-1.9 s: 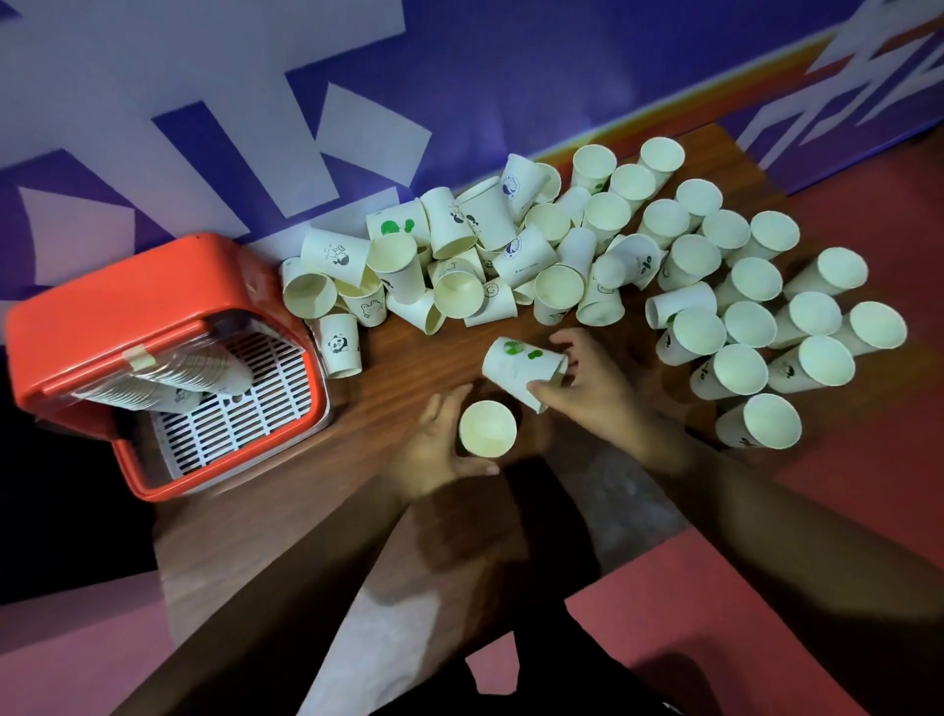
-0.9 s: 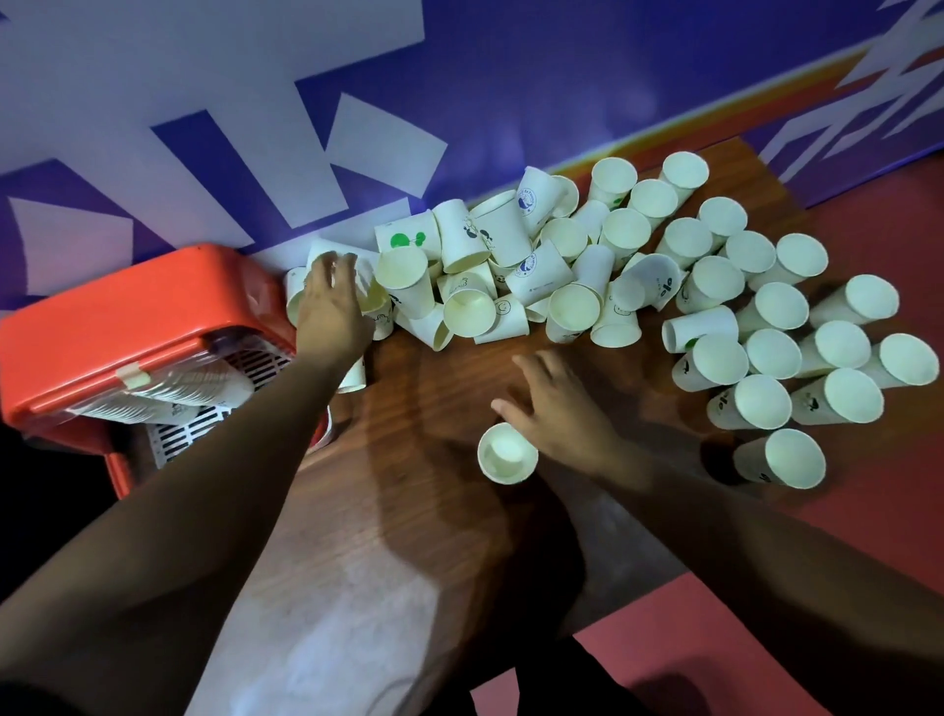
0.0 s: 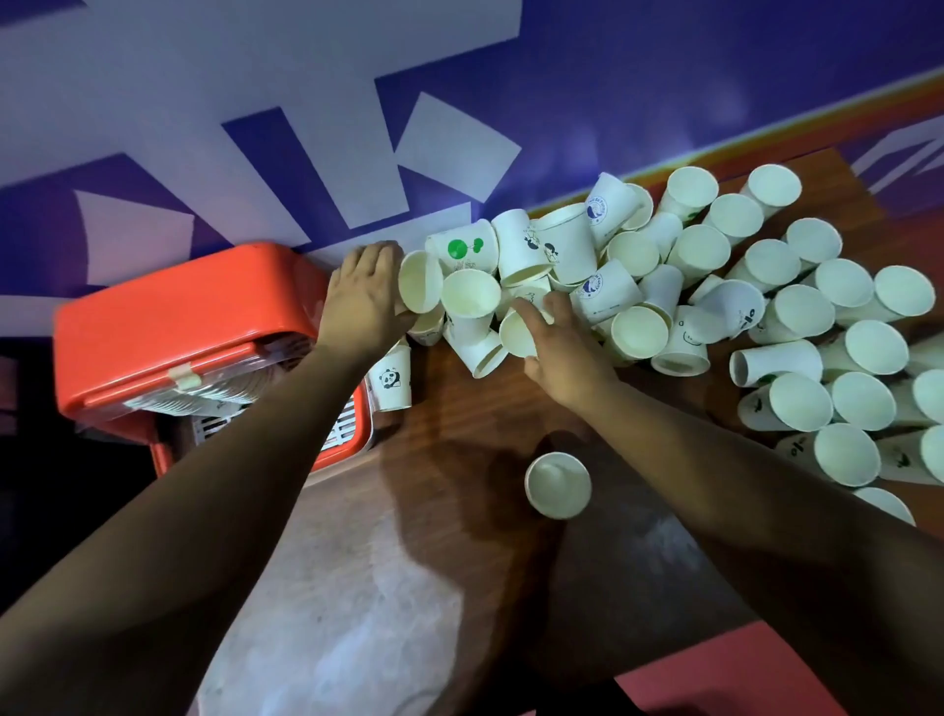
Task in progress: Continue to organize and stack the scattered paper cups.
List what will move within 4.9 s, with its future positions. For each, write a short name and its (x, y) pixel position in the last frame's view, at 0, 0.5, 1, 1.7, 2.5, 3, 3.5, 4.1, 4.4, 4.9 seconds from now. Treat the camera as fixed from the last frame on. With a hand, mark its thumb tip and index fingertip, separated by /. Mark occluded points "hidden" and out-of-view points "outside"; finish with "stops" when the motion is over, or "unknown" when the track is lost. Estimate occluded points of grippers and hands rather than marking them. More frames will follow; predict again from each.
stack of white paper cups with green print: (558, 486) (558, 486) (558, 486) (558, 486) (558, 486) (558, 486) (558, 486) (558, 486) (558, 486) (578, 501)
white paper cup with panda print: (406, 281) (438, 347) (554, 491) hidden hidden hidden hidden hidden hidden hidden
white paper cup with small print: (522, 329) (605, 392) (670, 460) (616, 493) hidden hidden hidden hidden hidden hidden
white paper cup with panda print: (389, 375) (389, 375) (389, 375) (389, 375) (400, 362) (416, 392) (456, 412) (495, 463) (547, 489) (592, 513)
white paper cup with dark print: (636, 335) (636, 335) (636, 335) (636, 335) (636, 335) (636, 335) (631, 383) (570, 506) hidden hidden
left hand: (420, 311)/(397, 254) (470, 376)/(434, 310) (571, 522)/(550, 454) (528, 516)/(519, 434) (423, 391)/(388, 352) (433, 399)/(409, 370) (475, 408)/(442, 374) (514, 487)/(481, 421) (560, 524)/(539, 436) (605, 563)/(594, 473)
right hand: (537, 360)/(520, 305) (581, 409)/(616, 356) (644, 468)/(680, 413) (606, 512)/(626, 434) (595, 431)/(625, 391) (636, 361)/(649, 346) (642, 391)/(659, 392) (555, 552)/(575, 456) (605, 534)/(624, 463) (624, 543)/(618, 515)

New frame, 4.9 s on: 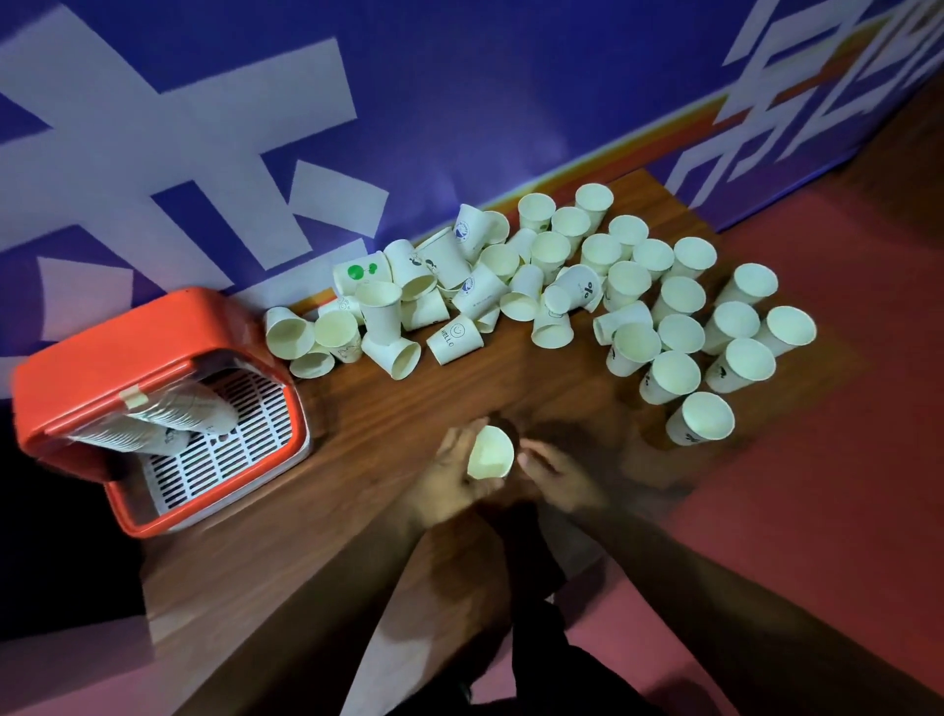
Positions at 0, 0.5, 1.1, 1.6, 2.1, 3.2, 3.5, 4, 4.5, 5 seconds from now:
stack of white paper cups with green print: (490, 456) (573, 449) stops
white paper cup with panda print: (490, 450) (582, 442) hidden hidden hidden hidden hidden hidden hidden hidden
white paper cup with black logo: (701, 419) (701, 419) (701, 417) (714, 415) (727, 401) (589, 436) (579, 444) hidden hidden hidden
white paper cup with dark print: (670, 378) (670, 378) (670, 378) (678, 380) (677, 378) (518, 364) (548, 384) (582, 442) hidden hidden
white paper cup with dark print: (633, 348) (633, 348) (633, 348) (633, 348) (633, 348) (633, 348) (633, 348) (633, 348) (620, 349) (604, 361)
white paper cup: (680, 334) (680, 334) (680, 334) (680, 334) (680, 334) (680, 334) (680, 334) (680, 334) (674, 367) (678, 377)
left hand: (503, 483)/(486, 419) (590, 472)/(576, 414) (632, 387)/(625, 339) (666, 399)/(699, 350) (677, 396)/(698, 353) (536, 376)/(509, 333) (565, 394)/(542, 353) (600, 478)/(589, 415) (620, 366)/(618, 333) (597, 369)/(596, 347)
right hand: (513, 463)/(512, 449) (602, 466)/(587, 452) (676, 434)/(724, 402) (707, 425)/(733, 393) (723, 413)/(751, 381) (581, 460)/(603, 398) (575, 470)/(597, 404) (678, 425)/(688, 397) (693, 387)/(695, 375) (697, 407)/(696, 403)

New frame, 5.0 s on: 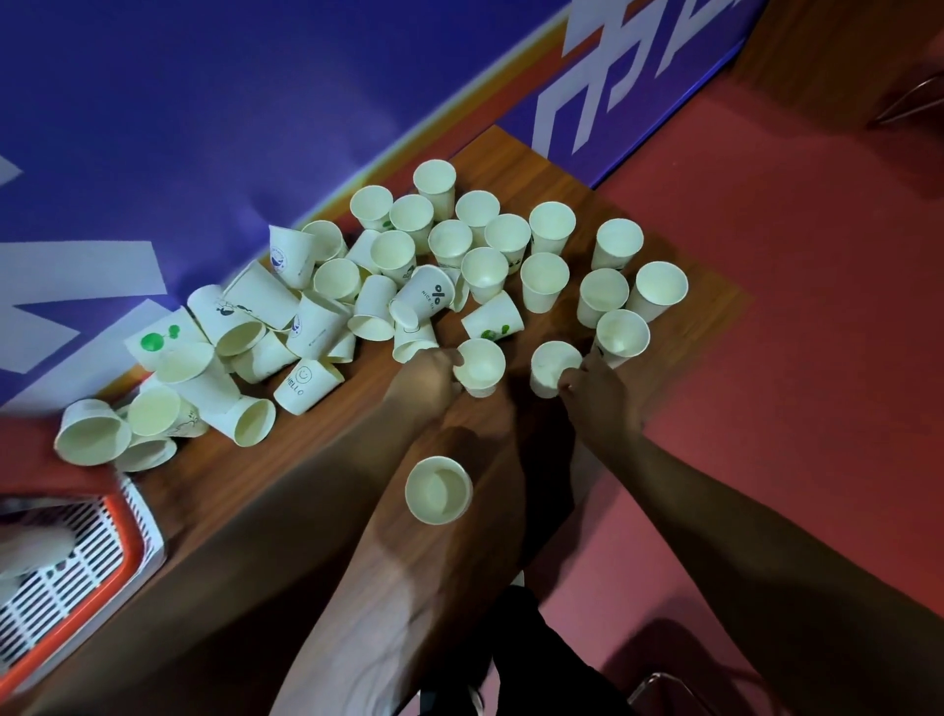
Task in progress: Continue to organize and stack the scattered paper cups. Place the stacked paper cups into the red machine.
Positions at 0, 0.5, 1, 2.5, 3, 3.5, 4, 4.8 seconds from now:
stack of white paper cups with green print: (438, 490) (438, 490) (438, 490) (449, 453) (412, 444) (362, 449) (259, 493) outside
white paper cup with dark print: (478, 366) (385, 367) (363, 393) (460, 422) hidden hidden hidden hidden
white paper cup: (555, 368) (483, 404) (449, 472) hidden hidden hidden hidden hidden
white paper cup with green print: (493, 319) (493, 319) (493, 319) (493, 319) (482, 331) (407, 365) (263, 441) hidden
left hand: (459, 387)/(457, 360) (370, 404)/(344, 413) (328, 449)/(302, 435) (461, 467)/(426, 424) (421, 439)/(388, 424) (380, 446)/(356, 412) (280, 509)/(254, 455) outside
right hand: (576, 400)/(574, 395) (475, 444)/(487, 439) (413, 528)/(425, 448) (505, 324)/(526, 328) (506, 336)/(505, 334) (435, 349)/(430, 343) (281, 459)/(273, 441) (6, 671)/outside

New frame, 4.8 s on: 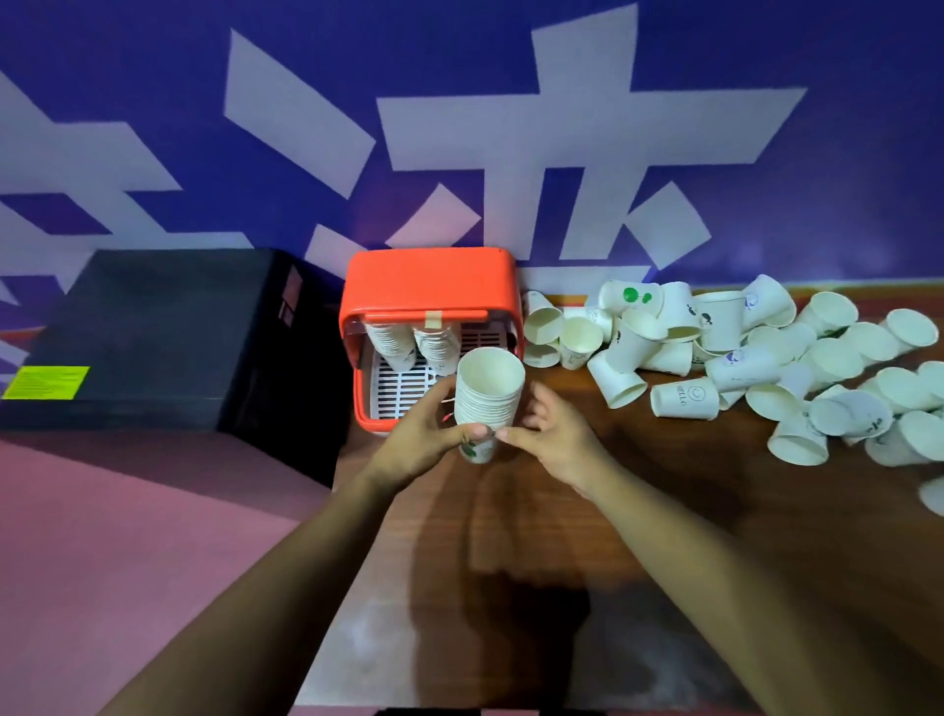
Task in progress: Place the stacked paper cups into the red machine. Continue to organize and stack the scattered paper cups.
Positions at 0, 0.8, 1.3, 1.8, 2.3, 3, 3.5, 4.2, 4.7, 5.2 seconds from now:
stack of white paper cups with green print: (485, 403) (487, 369) (490, 356) (488, 346) stops
white paper cup with HELLO smiley: (686, 399) (686, 399) (686, 399) (686, 399) (686, 399) (686, 399) (695, 397) (691, 437) (670, 481) (674, 492)
white paper cup with faint print: (798, 440) (798, 440) (798, 440) (798, 440) (798, 440) (798, 440) (806, 429) (800, 442) (773, 485) (709, 468)
white paper cup with percent sign: (851, 413) (851, 413) (851, 413) (851, 413) (851, 413) (851, 413) (865, 410) (876, 473) stops
left hand: (489, 431)/(476, 386) (477, 395)/(473, 365) (477, 394)/(480, 367) (473, 390)/(479, 354) (468, 390)/(470, 372) (601, 401)/(595, 394) (724, 412)/(698, 373) (706, 463)/(692, 413) (671, 511)/(670, 460) (607, 428)/(604, 400)
right hand: (499, 437)/(507, 387) (497, 398)/(511, 375) (498, 386)/(514, 373) (492, 375)/(507, 365) (504, 386)/(511, 373) (713, 422)/(738, 415) (813, 436)/(846, 427) (825, 439)/(849, 438) (794, 482)/(821, 486) (725, 483)/(756, 447)

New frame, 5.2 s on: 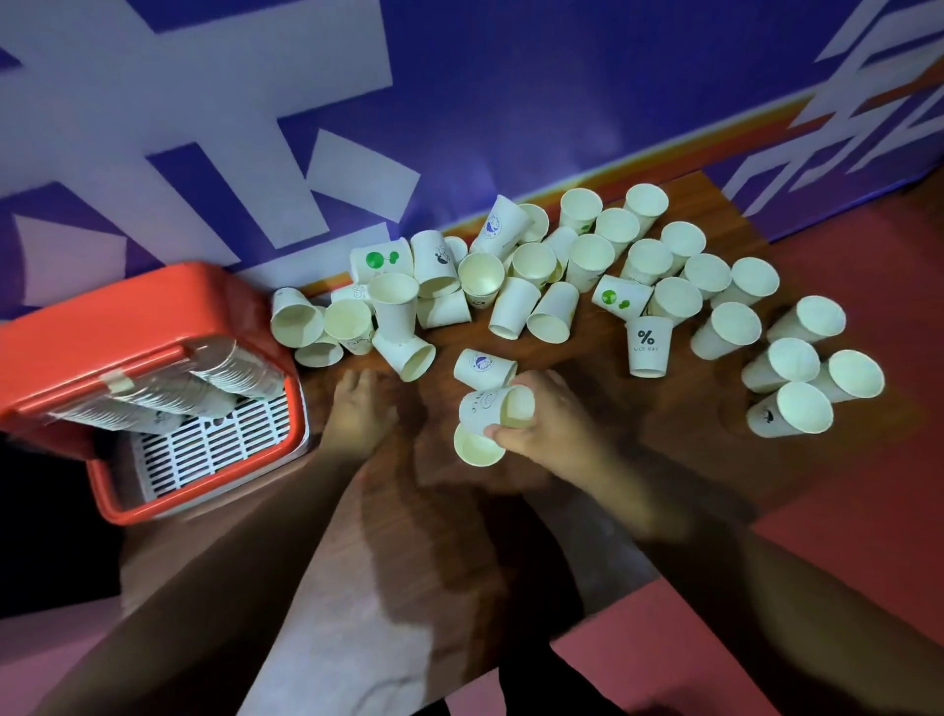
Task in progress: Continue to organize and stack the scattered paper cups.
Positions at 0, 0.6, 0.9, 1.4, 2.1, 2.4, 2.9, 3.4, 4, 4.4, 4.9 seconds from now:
white paper cup with faint print: (497, 409) (476, 435) hidden hidden hidden hidden hidden hidden hidden hidden hidden
white paper cup: (406, 353) (410, 359) (408, 385) (429, 397) (478, 440) hidden hidden hidden hidden hidden hidden
white paper cup with blue print: (484, 371) (484, 371) (492, 347) (492, 363) (532, 401) (496, 423) (484, 435) hidden hidden hidden hidden
white paper cup with black print: (394, 304) (394, 304) (394, 304) (394, 304) (394, 304) (394, 304) (394, 304) (402, 335) (463, 381) (480, 430) (486, 438)
plain white paper cup: (553, 313) (553, 313) (553, 313) (553, 313) (553, 313) (553, 313) (553, 313) (553, 310) (562, 336) (557, 347) (535, 395)
left hand: (393, 409)/(382, 381) (392, 383)/(416, 338) (413, 409)/(410, 357) (437, 410)/(414, 361) (485, 476)/(470, 416) (447, 463)/(431, 412) (404, 361)/(385, 330) (404, 358)/(390, 353) (465, 402)/(448, 373) (484, 467)/(472, 403) (506, 479)/(468, 402)
right hand: (486, 430)/(513, 379) (454, 454)/(469, 392) (494, 366)/(520, 328) (494, 381)/(513, 350) (530, 402)/(555, 373) (490, 441)/(498, 386) (472, 446)/(483, 395) (555, 321)/(580, 298) (552, 345)/(561, 336) (569, 333)/(587, 332) (548, 396)/(566, 365)

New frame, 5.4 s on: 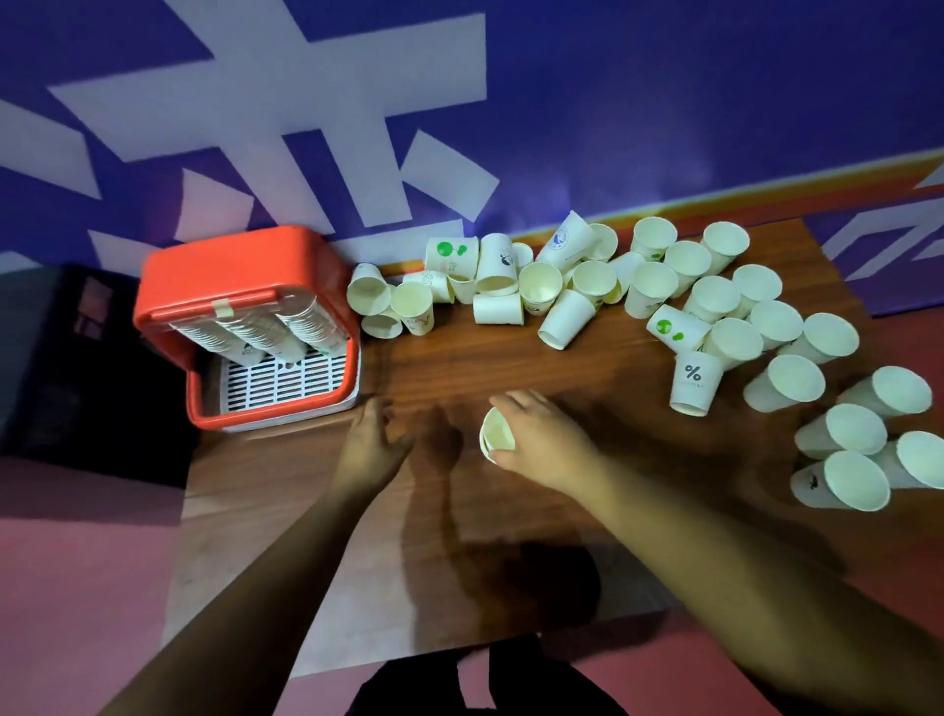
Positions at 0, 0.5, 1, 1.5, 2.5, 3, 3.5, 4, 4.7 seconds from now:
white paper cup with dark print: (413, 306) (413, 306) (413, 306) (432, 311) (492, 432) hidden hidden hidden hidden
white paper cup with green print: (369, 289) (369, 289) (367, 273) (383, 293) (425, 361) (475, 421) (535, 458) (621, 473) hidden
left hand: (414, 433)/(395, 401) (391, 343)/(366, 321) (392, 313)/(381, 268) (405, 314)/(395, 290) (429, 362)/(401, 323) (495, 442)/(478, 393) (541, 498)/(540, 431) (645, 480)/(624, 416) (698, 371)/(694, 345)
right hand: (489, 447)/(492, 392) (470, 352)/(491, 325) (424, 324)/(426, 294) (437, 324)/(448, 317) (478, 464)/(498, 396) (537, 453)/(555, 407) (570, 491)/(570, 471) (679, 502)/(672, 484) (827, 505)/(825, 500)

